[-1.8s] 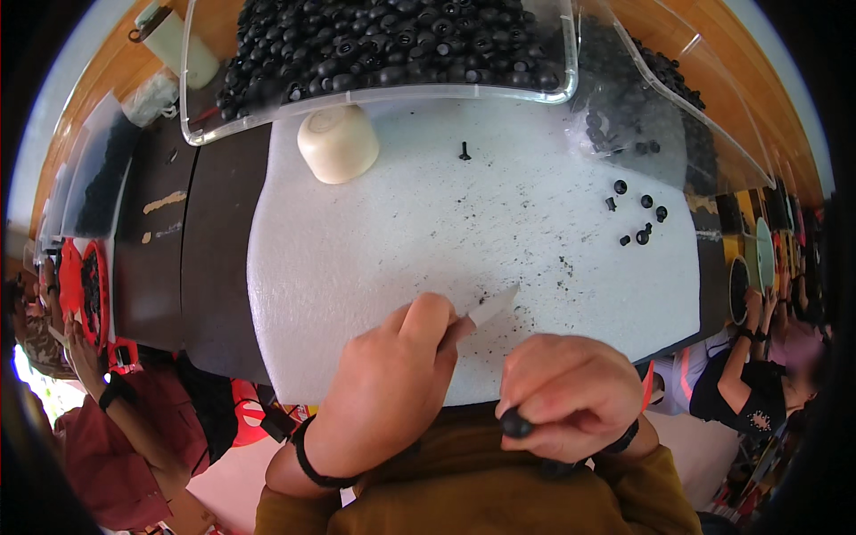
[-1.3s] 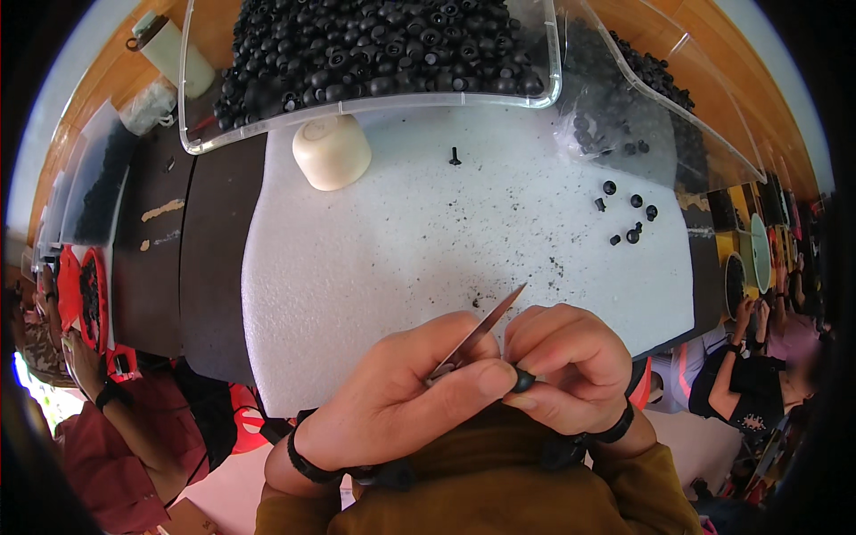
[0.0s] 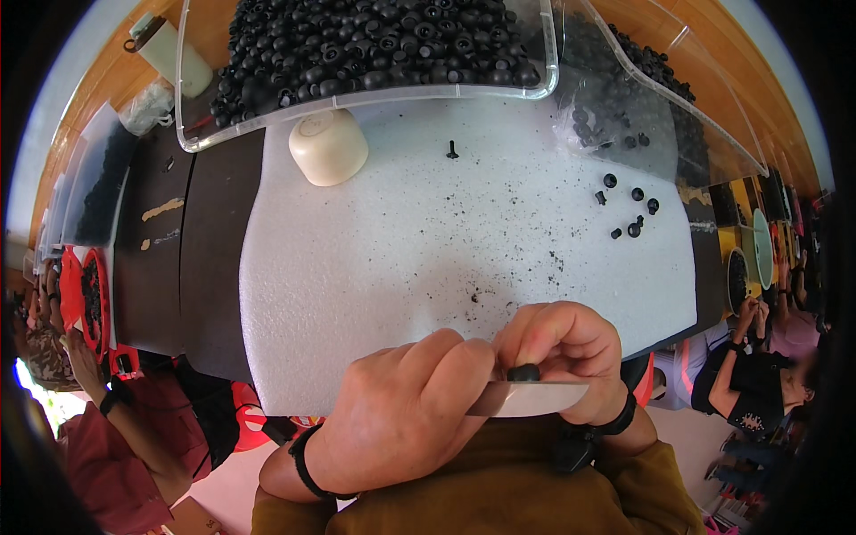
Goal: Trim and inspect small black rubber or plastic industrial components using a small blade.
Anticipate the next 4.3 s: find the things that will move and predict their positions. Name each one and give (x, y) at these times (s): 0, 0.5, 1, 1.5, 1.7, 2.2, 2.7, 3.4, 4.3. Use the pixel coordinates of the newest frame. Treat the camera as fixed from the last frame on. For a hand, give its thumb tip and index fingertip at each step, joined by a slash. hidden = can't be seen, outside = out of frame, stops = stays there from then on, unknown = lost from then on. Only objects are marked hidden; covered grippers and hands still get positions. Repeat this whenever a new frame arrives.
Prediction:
small steel knife: (522, 399) (490, 319) (398, 304) (391, 307) (397, 304) (460, 312) (494, 359) (467, 288) (455, 291)
small black rubber cap: (523, 374) (561, 405) hidden hidden hidden hidden hidden hidden hidden
small black rubber cap: hidden hidden hidden (462, 76) (466, 80) (491, 285) (493, 327) (515, 427) (554, 294)
left hand: (487, 381)/(474, 368) (448, 330)/(443, 321) (418, 327)/(428, 334) (412, 331)/(427, 344) (417, 329)/(431, 341) (456, 320)/(457, 307) (468, 349)/(460, 323) (431, 311)/(428, 299) (477, 321)/(485, 341)
right hand: (536, 397)/(522, 360) (549, 451)/(552, 409) (620, 56)/(627, 15) (468, 94)/(463, 69) (480, 98)/(467, 69) (508, 308)/(500, 260) (504, 352)/(499, 309) (520, 441)/(518, 403) (555, 320)/(565, 276)

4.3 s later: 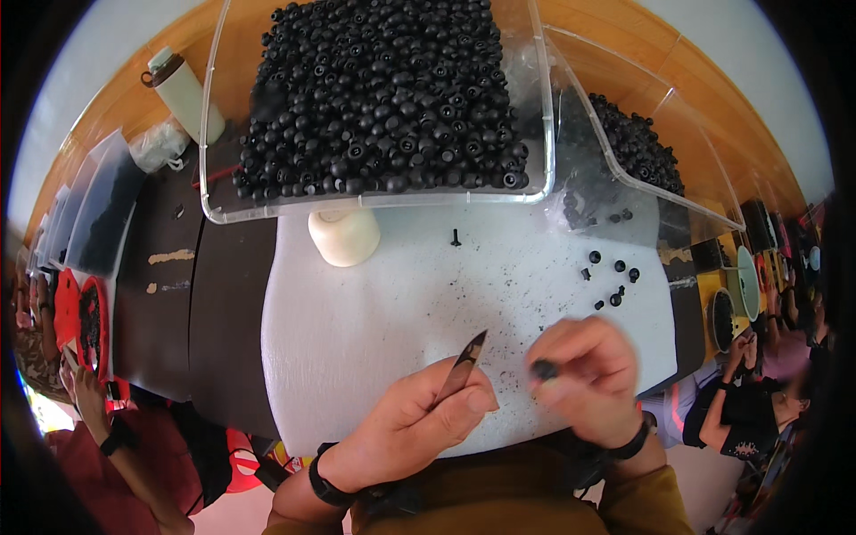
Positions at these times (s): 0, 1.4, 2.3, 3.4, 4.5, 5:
small steel knife: (461, 368) (444, 361) (443, 389) (500, 434) (515, 437) (521, 435)
small black rubber cap: hidden (512, 196) (488, 385) (504, 417) (528, 413) (528, 414)
left hand: (481, 393)/(485, 407) (467, 384)/(472, 398) (478, 404)/(466, 396) (482, 424)/(474, 409) (487, 424)/(488, 409) (491, 425)/(491, 410)
right hand: (543, 390)/(552, 356) (525, 211)/(512, 194) (504, 390)/(492, 363) (512, 445)/(512, 404) (528, 433)/(526, 398) (535, 434)/(530, 402)

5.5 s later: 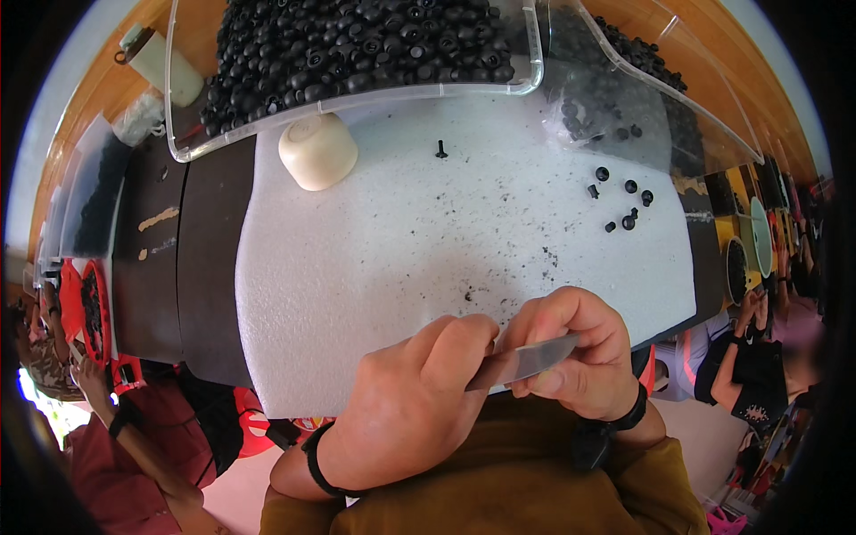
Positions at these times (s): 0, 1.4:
small steel knife: (522, 362) (522, 383)
left hand: (485, 355)/(485, 338) (500, 370)/(490, 349)
right hand: (539, 391)/(532, 345) (521, 387)/(525, 346)

